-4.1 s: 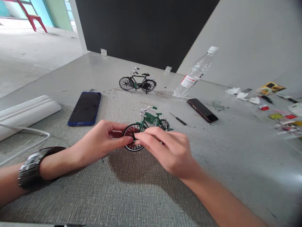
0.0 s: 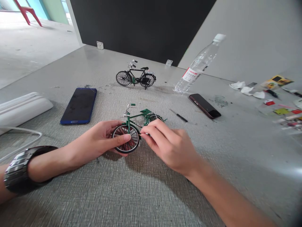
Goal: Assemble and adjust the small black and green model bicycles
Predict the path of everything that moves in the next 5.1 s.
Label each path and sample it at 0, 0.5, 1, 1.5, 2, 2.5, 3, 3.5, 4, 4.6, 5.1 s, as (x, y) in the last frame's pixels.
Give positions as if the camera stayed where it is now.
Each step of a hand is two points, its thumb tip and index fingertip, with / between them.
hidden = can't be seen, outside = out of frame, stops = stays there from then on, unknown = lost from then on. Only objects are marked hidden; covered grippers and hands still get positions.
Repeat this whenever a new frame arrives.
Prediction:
green model bicycle: (138, 127) (138, 128) (138, 128) (138, 128) (138, 127) (140, 127) (139, 129) (142, 128) (139, 117) (132, 120) (128, 126)
left hand: (136, 139)/(135, 136) (135, 142)/(134, 137) (135, 143)/(134, 137) (136, 143)/(135, 137) (135, 138)/(136, 137) (138, 134)/(139, 128) (138, 149)/(142, 133) (134, 127)/(139, 133) (129, 123)/(137, 127) (123, 124)/(139, 143) (124, 123)/(141, 144)
right hand: (145, 134)/(144, 133) (147, 134)/(143, 134) (148, 132)/(144, 131) (146, 133)/(143, 134) (149, 135)/(142, 131) (153, 132)/(143, 127) (148, 136)/(133, 128) (148, 151)/(143, 124) (161, 108)/(147, 107) (135, 107)/(124, 98) (130, 105)/(122, 101)

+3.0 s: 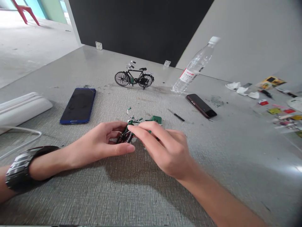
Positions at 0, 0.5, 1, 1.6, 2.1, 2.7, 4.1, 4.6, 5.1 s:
green model bicycle: (136, 128) (139, 127) (137, 116) (130, 119) (126, 125) (127, 122) (124, 121) (122, 121) (121, 121)
left hand: (135, 146)/(140, 132) (132, 125)/(137, 131) (127, 122)/(135, 126) (121, 123)/(137, 141) (122, 122)/(139, 142) (128, 124)/(138, 142) (130, 133)/(137, 142) (133, 142)/(137, 143) (129, 127)/(134, 141)
right hand: (145, 134)/(131, 127) (145, 148)/(141, 123) (157, 108)/(144, 107) (133, 106)/(123, 98) (128, 105)/(121, 101) (124, 149)/(122, 152) (134, 140)/(130, 143) (134, 138)/(132, 140) (130, 142)/(128, 147)

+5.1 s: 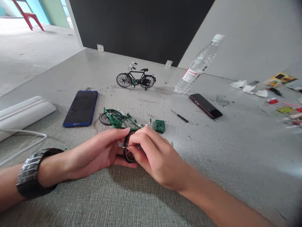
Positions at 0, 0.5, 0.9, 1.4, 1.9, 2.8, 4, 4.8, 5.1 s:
green model bicycle: (124, 124) (123, 124) (122, 124) (122, 124) (122, 124) (125, 129) (143, 110) (143, 118) (142, 120)
left hand: (131, 130)/(137, 144) (131, 131)/(137, 141) (131, 131)/(139, 141) (131, 131)/(139, 140) (131, 129)/(139, 138) (132, 133)/(142, 140) (132, 129)/(137, 121) (125, 116)/(128, 112) (128, 125)/(130, 115)
right hand: (133, 145)/(131, 150) (137, 141)/(133, 146) (137, 137)/(135, 141) (138, 136)/(136, 141) (138, 136)/(135, 141) (145, 125)/(144, 114) (162, 119)/(161, 103) (164, 111)/(164, 97) (164, 113)/(164, 98)

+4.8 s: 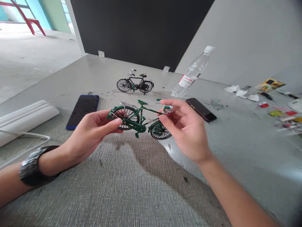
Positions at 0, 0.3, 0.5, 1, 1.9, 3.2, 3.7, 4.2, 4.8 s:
green model bicycle: (142, 121) (141, 123) (141, 123) (142, 125) (134, 118) (135, 116) (134, 115) (134, 115) (133, 112)
miniature black bag: (145, 87) (145, 87) (145, 87) (145, 87) (145, 87) (178, 69) (133, 151) stops
left hand: (125, 119)/(128, 115) (128, 128)/(130, 119) (127, 131)/(126, 121) (123, 129)/(128, 121) (123, 122)/(124, 118) (123, 124)/(125, 114) (124, 123)/(123, 114) (124, 122)/(119, 113) (122, 121)/(117, 112)
right hand: (161, 116)/(161, 103) (161, 117)/(161, 104) (164, 121)/(165, 105) (164, 126)/(170, 115) (158, 79)/(154, 75) (184, 73)/(176, 66) (136, 152)/(124, 146) (147, 142)/(146, 130) (159, 135)/(152, 133)

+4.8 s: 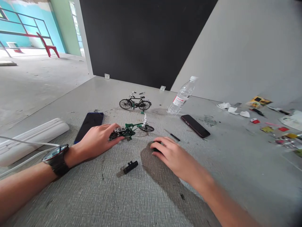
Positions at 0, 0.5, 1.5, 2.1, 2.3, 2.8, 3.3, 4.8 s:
miniature green bag: (154, 146) (144, 146) (121, 133) (121, 135) (120, 137) (126, 137) (122, 131) (125, 132)
miniature black bag: (131, 167) (131, 167) (131, 167) (131, 167) (131, 167) (131, 167) (131, 163) (155, 139)
left hand: (123, 137)/(119, 129) (123, 137)/(119, 131) (121, 139)/(120, 135) (120, 140)/(121, 134) (119, 142)/(121, 134) (119, 142)/(121, 134) (119, 135)/(116, 134) (118, 131)/(113, 136)
right hand: (155, 150)/(149, 148) (145, 147)/(141, 145) (130, 134)/(122, 132) (133, 140)/(122, 132) (130, 142)/(122, 133) (122, 170)/(121, 154) (130, 162)/(126, 162) (146, 136)/(148, 131)

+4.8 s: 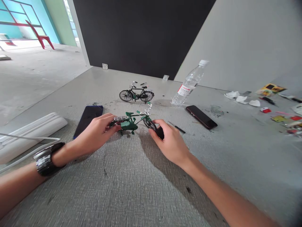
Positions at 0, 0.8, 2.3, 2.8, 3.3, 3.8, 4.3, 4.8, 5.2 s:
miniature green bag: (127, 126) hidden hidden (125, 129) (122, 157) (122, 144) (121, 131) stops
miniature black bag: (160, 132) (144, 173) (142, 163) stops
left hand: (119, 125)/(114, 130) (122, 126)/(116, 130) (125, 128)/(118, 133) (122, 130)/(123, 131) (124, 129)/(119, 134) (125, 128)/(119, 133) (122, 131)/(120, 135) (123, 132)/(122, 132) (124, 134)/(122, 133)
right hand: (150, 129)/(151, 124) (130, 187)/(132, 168) unknown

